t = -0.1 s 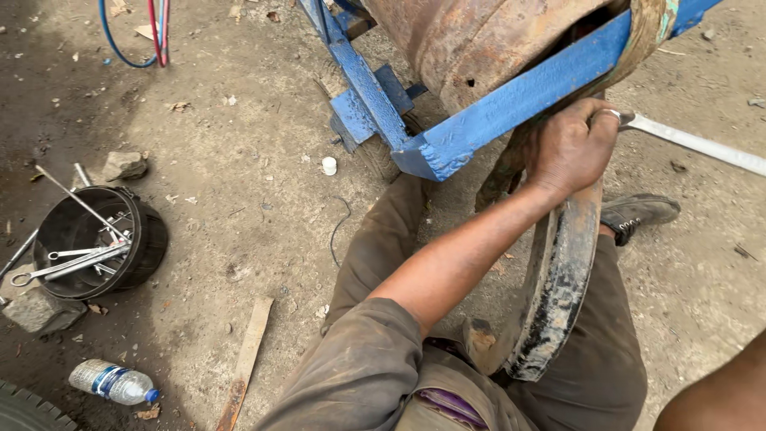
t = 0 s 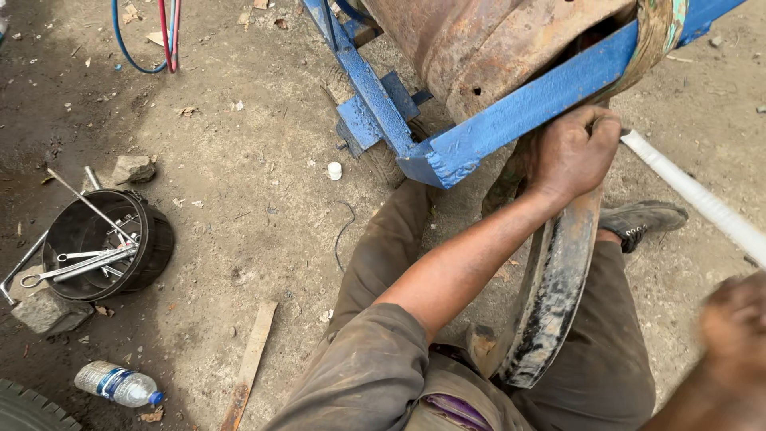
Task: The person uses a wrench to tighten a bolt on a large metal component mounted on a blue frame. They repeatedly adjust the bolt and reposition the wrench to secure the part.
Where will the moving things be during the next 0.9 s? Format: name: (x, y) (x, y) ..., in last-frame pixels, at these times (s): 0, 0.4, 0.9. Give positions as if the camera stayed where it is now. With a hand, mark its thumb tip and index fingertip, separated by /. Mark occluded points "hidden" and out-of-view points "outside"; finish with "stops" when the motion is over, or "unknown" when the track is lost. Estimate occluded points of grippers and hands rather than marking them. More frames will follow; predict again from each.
long silver ring wrench: (706, 204) (637, 254) (580, 229)
right hand: outside (625, 316)/(624, 323) (480, 291)/(521, 309)

